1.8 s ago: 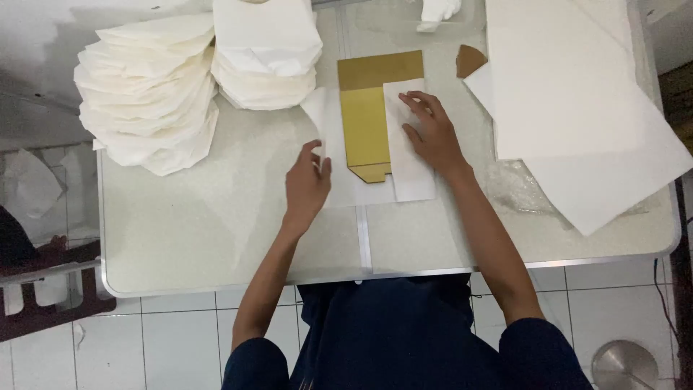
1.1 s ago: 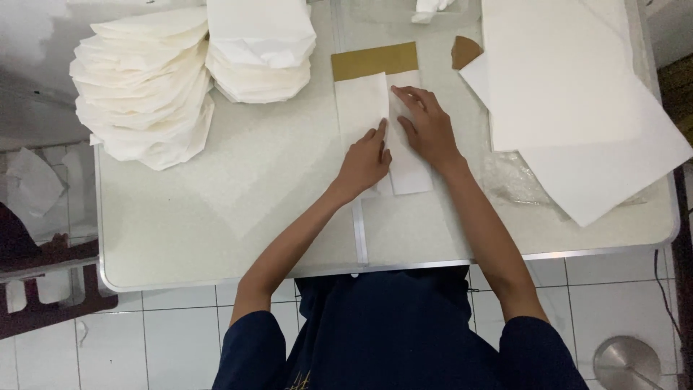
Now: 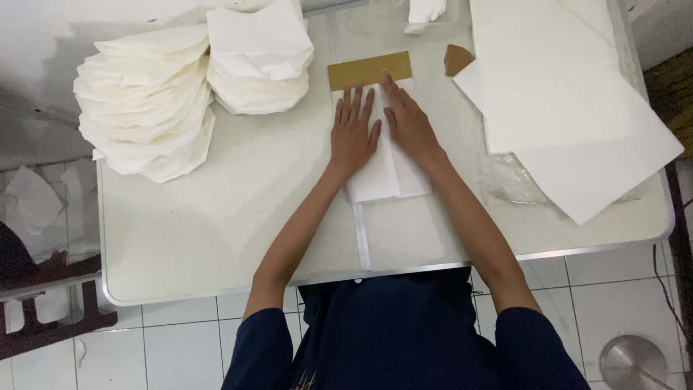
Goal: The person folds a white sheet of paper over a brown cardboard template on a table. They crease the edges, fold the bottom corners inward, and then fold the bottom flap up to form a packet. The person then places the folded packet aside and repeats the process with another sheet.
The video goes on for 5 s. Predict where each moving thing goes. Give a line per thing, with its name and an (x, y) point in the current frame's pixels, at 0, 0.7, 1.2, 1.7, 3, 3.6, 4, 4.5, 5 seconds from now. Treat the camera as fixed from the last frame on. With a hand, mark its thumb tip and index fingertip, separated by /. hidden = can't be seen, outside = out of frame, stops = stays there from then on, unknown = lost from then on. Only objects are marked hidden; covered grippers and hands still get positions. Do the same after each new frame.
left hand: (380, 119)/(373, 91) (378, 120)/(369, 90) (376, 121)/(368, 91) (381, 150)/(381, 114) (390, 178)/(380, 127) (368, 108)/(361, 81) (372, 106)/(365, 80) stops
right hand: (386, 107)/(382, 75) (386, 109)/(385, 77) (387, 110)/(386, 77) (390, 105)/(386, 73) (384, 149)/(388, 103) (390, 105)/(379, 68) (391, 111)/(379, 71) stops

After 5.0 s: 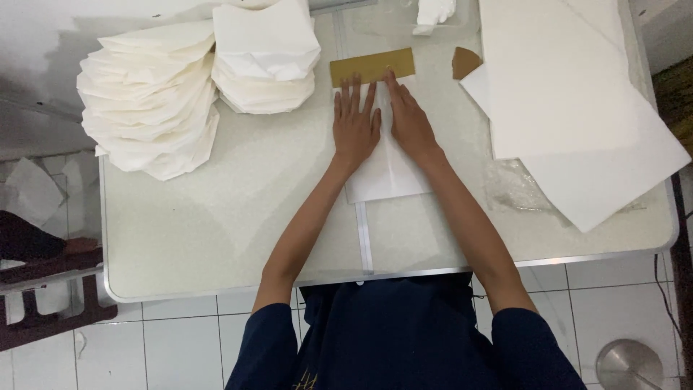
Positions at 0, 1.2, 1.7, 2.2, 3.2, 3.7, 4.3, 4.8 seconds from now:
left hand: (378, 108)/(373, 81) (374, 91)/(373, 77) (379, 85)/(369, 52) (360, 91)/(355, 65) (352, 142)/(330, 120) (349, 145)/(332, 126) (347, 145)/(332, 128) (355, 159)/(346, 135)
right hand: (397, 111)/(389, 71) (399, 97)/(396, 68) (377, 176)/(382, 143) (409, 145)/(423, 105) (431, 120)/(454, 85) (409, 136)/(464, 81) (415, 127)/(460, 80) (410, 142)/(451, 81)

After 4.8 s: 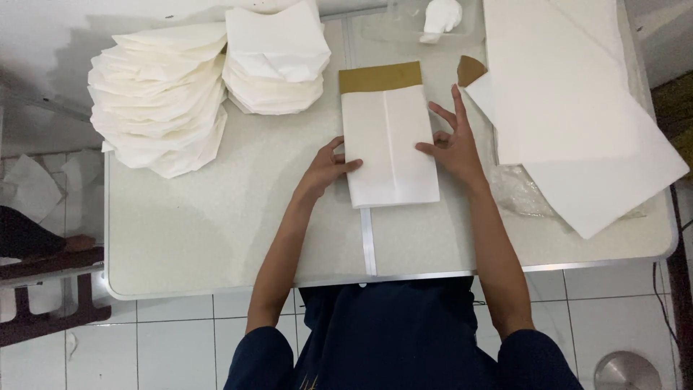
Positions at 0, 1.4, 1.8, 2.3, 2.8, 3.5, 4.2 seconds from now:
white paper sheet: (390, 146) (391, 153) (390, 154) (388, 150) (380, 168) (376, 142) (385, 143)
left hand: (363, 162)/(354, 139) (407, 107)/(413, 103) (399, 109)/(418, 97) (347, 104)/(363, 82) (345, 104)/(357, 80) (365, 97)/(362, 101) (383, 184)/(368, 169)
right hand: (417, 146)/(459, 88) (432, 106)/(441, 46) (423, 177)/(459, 109) (421, 186)/(461, 121) (337, 144)/(357, 76) (377, 173)/(397, 124) (408, 203)/(405, 143)

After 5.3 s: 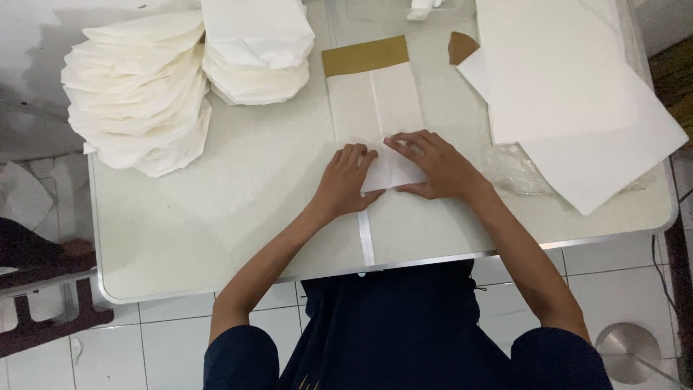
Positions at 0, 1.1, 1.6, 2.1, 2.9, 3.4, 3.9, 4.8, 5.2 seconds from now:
left hand: (382, 191)/(375, 156) (379, 185)/(379, 184) (378, 184)/(375, 182) (381, 184)/(385, 172) (364, 164)/(368, 138) (373, 163)/(372, 141) (365, 158)/(372, 128) (369, 156)/(365, 123) (372, 149)/(366, 134)
right hand: (396, 190)/(382, 143) (397, 189)/(382, 145) (390, 176)/(381, 143) (390, 174)/(380, 137) (394, 187)/(376, 148) (394, 185)/(368, 148) (404, 176)/(366, 145) (398, 150)/(380, 90) (397, 149)/(389, 97)

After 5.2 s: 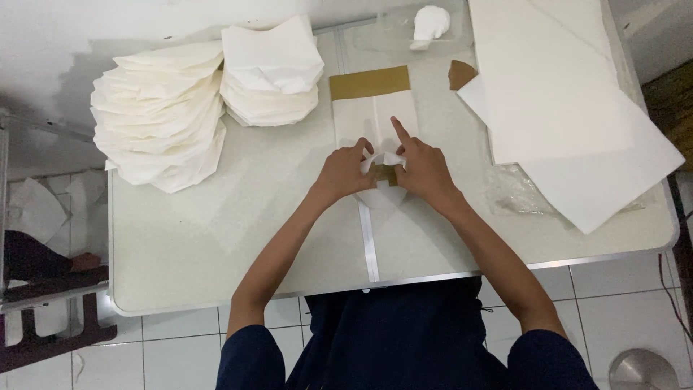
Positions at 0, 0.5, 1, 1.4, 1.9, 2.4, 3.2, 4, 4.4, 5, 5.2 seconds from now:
white paper sheet: (378, 145) (377, 147) (380, 146) (385, 146) (386, 138) (391, 150) (381, 139) (374, 144) (378, 150) stops
left hand: (377, 168)/(371, 155) (373, 163)/(370, 150) (377, 159)/(367, 148) (381, 145)/(366, 146) (399, 143)/(369, 144) (400, 140)/(375, 141) (390, 189)/(382, 162) (370, 200)/(365, 175) (372, 197)/(366, 175) (386, 196)/(372, 170) (396, 198)/(365, 178)
right hand: (401, 168)/(393, 120) (398, 182)/(396, 120) (400, 158)/(403, 122) (400, 151)/(407, 120) (400, 150)/(408, 122) (409, 155)/(426, 115) (391, 193)/(410, 125) (414, 180)/(402, 133) (412, 178)/(395, 135) (408, 179)/(400, 128) (401, 179)/(400, 131)

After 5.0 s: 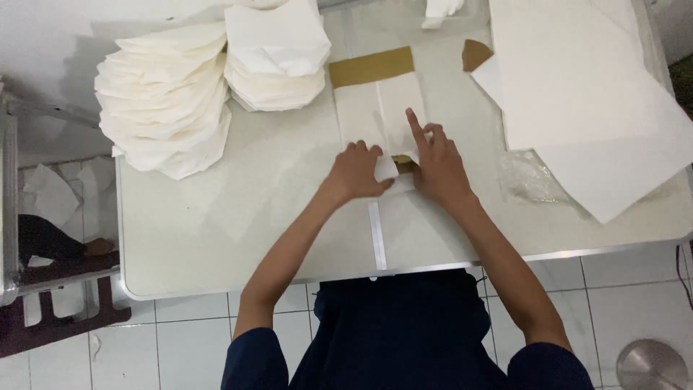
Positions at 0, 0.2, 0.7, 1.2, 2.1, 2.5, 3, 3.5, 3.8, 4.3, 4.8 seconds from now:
white paper sheet: (384, 132) (387, 132) (386, 131) (379, 121) (387, 122) (386, 124) (393, 127) (394, 127) (392, 125) (387, 120) (387, 114)
left hand: (394, 182)/(379, 155) (404, 185)/(373, 163) (360, 165)/(371, 143) (367, 142)/(364, 128) (377, 131)/(366, 126) (381, 123)/(366, 108) (398, 104)/(368, 92) (407, 112)/(368, 82) (403, 104)/(369, 83) (410, 125)/(367, 69) (404, 116)/(362, 76)
right hand: (417, 165)/(410, 112) (410, 165)/(410, 114) (410, 152)/(397, 95) (399, 144)/(389, 81) (406, 130)/(416, 87) (389, 116)/(406, 65) (387, 108)/(415, 49) (406, 139)/(419, 65) (396, 128)/(417, 62) (385, 111)/(419, 52) (423, 28)/(444, 1)

